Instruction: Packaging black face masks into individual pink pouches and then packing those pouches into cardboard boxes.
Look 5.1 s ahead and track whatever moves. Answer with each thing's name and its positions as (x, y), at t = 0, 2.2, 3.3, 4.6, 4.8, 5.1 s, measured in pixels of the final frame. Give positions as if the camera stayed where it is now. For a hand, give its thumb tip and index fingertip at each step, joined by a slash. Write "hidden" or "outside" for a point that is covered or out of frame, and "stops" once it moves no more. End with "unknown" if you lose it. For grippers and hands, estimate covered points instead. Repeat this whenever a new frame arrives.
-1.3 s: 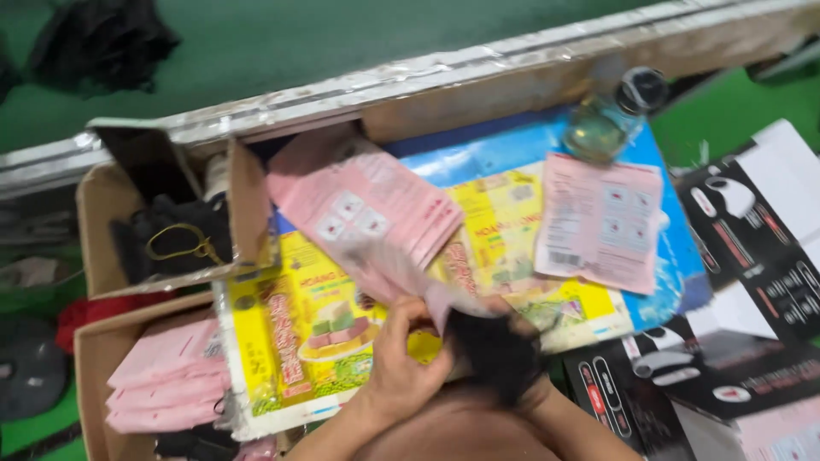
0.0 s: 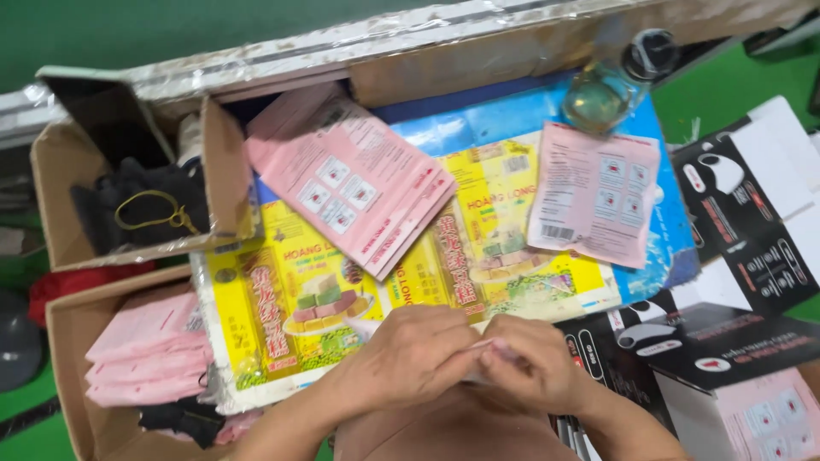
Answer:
stack of black face masks: hidden outside (431, 323) (416, 312) (421, 305) (437, 331)
pink mask pouch: (477, 351) (623, 193) stops
left hand: (478, 358)/(469, 351) outside (414, 335)/(404, 284) (398, 310)/(418, 302) (414, 334)/(414, 303) (416, 339)/(415, 295)

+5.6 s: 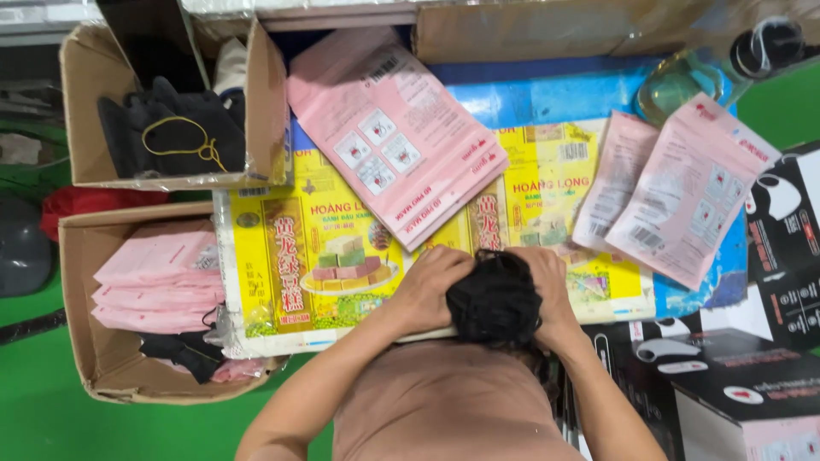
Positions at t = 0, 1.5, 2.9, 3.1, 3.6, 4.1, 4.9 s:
stack of black face masks: (493, 301) (502, 340) (544, 271) (533, 369) hidden hidden hidden
pink mask pouch: (393, 134) (393, 134) (471, 174) (519, 279) (511, 353) (582, 396) (607, 344)
left hand: (469, 298)/(472, 264) (479, 335)/(511, 300) (505, 262)/(507, 253) (507, 320)/(509, 298) (524, 394)/(530, 351) (564, 387)/(573, 375) (583, 294)/(578, 287)
right hand: (506, 291)/(512, 250) (501, 316)/(504, 266) (505, 280)/(491, 261) (524, 312)/(523, 286) (541, 369)/(536, 346) (598, 424)/(614, 397) (657, 393)/(654, 369)

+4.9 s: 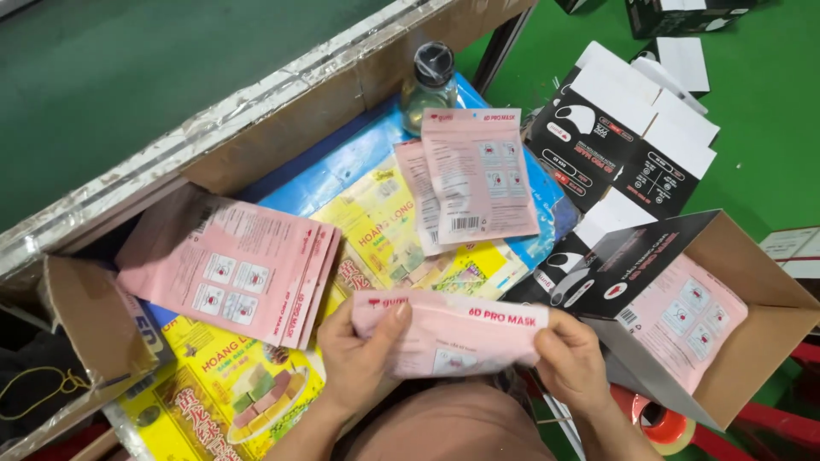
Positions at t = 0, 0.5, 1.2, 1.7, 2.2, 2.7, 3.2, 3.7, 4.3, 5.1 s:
pink mask pouch: (478, 174) (477, 195) (456, 298) (593, 256) (645, 305) hidden hidden hidden hidden hidden
pink mask pouch: (418, 196) (415, 174) (444, 267) hidden hidden hidden hidden hidden hidden hidden
pink mask pouch: (448, 336) (479, 204) (455, 331) (595, 270) (642, 310) (671, 297) (638, 297) (641, 282) hidden hidden
black and white cardboard box: (692, 314) (692, 314) (692, 314) (692, 314) (692, 314) (692, 314) (654, 302) (653, 297) (634, 295) (631, 294)
orange tape dispenser: (656, 423) (656, 423) (656, 423) (656, 423) (656, 423) (656, 423) (656, 423) (656, 423) (656, 423) (656, 384)
left hand: (402, 311)/(400, 306) (465, 177)/(430, 168) (413, 296)/(397, 255) (553, 291)/(559, 246) (637, 309)/(620, 292) (652, 347)/(677, 289) (640, 337)/(656, 306) (627, 326)/(628, 292) (629, 322)/(640, 289) (686, 278)/(675, 244)
right hand: (528, 344)/(517, 325) (497, 200)/(520, 179) (447, 316)/(473, 262) (655, 417)/(768, 378) (759, 424)/(806, 410) (618, 325)/(631, 268) (613, 308)/(620, 264) (696, 278)/(711, 247) (695, 316)/(707, 299) (646, 375)/(678, 377)

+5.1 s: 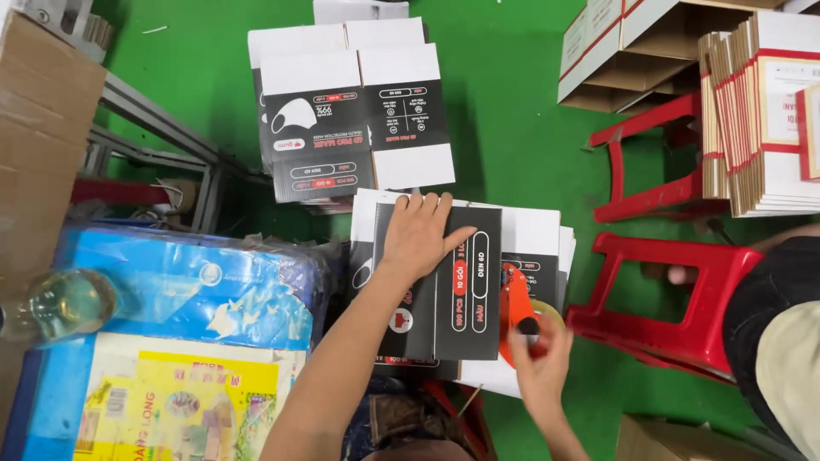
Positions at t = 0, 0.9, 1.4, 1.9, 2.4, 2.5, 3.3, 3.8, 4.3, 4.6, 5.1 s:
black and white cardboard box: (438, 282) (485, 316) (475, 320) (475, 320) (474, 315) (476, 301) (461, 315) hidden hidden hidden hidden
black and white cardboard box: (506, 275) (506, 275) (506, 275) (506, 275) (506, 275) (506, 275) (506, 275) (465, 284) (475, 298) (479, 237) (451, 248)
orange tape dispenser: (525, 320) (510, 336) (520, 340) (537, 352) (518, 351) (515, 338) (578, 399) (608, 355) (639, 351) (557, 304) (536, 436)
left hand: (473, 229)/(446, 193) (454, 262)/(421, 270) (454, 298)/(460, 307) (396, 230)/(393, 228) (434, 248)/(395, 239) (457, 262)/(420, 256) (414, 284)/(397, 283) (443, 248)/(421, 188) (434, 245)/(434, 203) (402, 336)/(401, 311) (436, 359)/(426, 311)
right hand: (507, 330)/(536, 305) (549, 371)/(540, 336) (556, 381)/(547, 342) (565, 370)/(568, 319) (535, 347)/(547, 312) (538, 351)/(545, 316) (602, 375)/(588, 364) (635, 362)/(637, 351) (661, 363)/(663, 347) (536, 327)/(578, 300) (498, 227)/(533, 163)

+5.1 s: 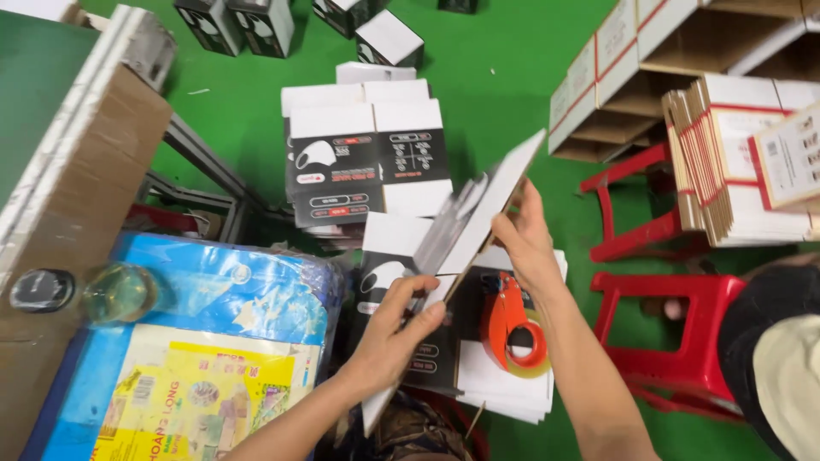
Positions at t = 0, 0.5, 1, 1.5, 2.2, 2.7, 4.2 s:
black and white cardboard box: (459, 250) (329, 300) (398, 288) (386, 300) (398, 298) (360, 316) (404, 328)
orange tape dispenser: (515, 327) (515, 327) (515, 327) (515, 327) (553, 339) (559, 299) (490, 338)
left hand: (440, 313)/(434, 286) (363, 243)/(351, 229) (382, 226)/(396, 219) (436, 310)/(382, 250) (423, 273)/(384, 248) (419, 275)/(389, 268) (405, 275)/(383, 268)
right hand: (493, 223)/(519, 175) (514, 364)/(516, 286) (495, 336)/(494, 274) (570, 237)/(544, 232) (524, 346)/(533, 329) (656, 334)/(611, 314) (535, 338)/(540, 304)

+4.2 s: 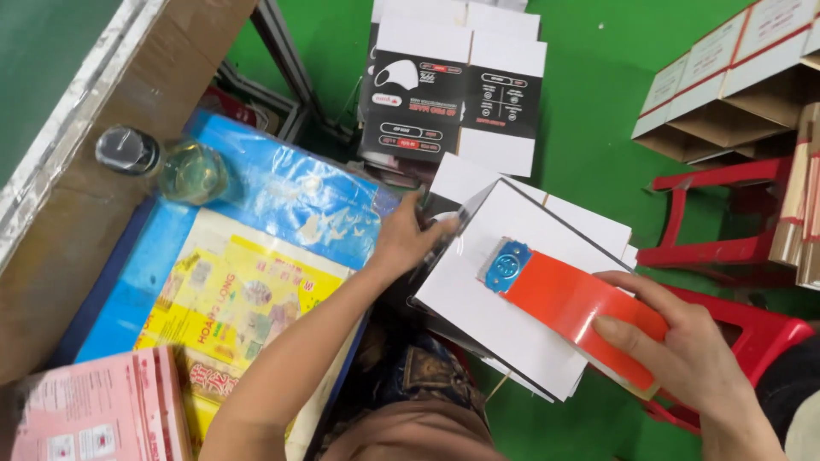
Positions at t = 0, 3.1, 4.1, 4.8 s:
stack of black face masks: hidden outside (228, 390) (233, 358)
black and white cardboard box: (519, 284) hidden (394, 290) (394, 290)
left hand: (458, 218)/(429, 204) outside (242, 417)/(175, 376) (156, 415)/(224, 364)
right hand: (597, 317)/(605, 282) (321, 268)/(303, 251) (267, 383)/(214, 321) (268, 358)/(260, 319)

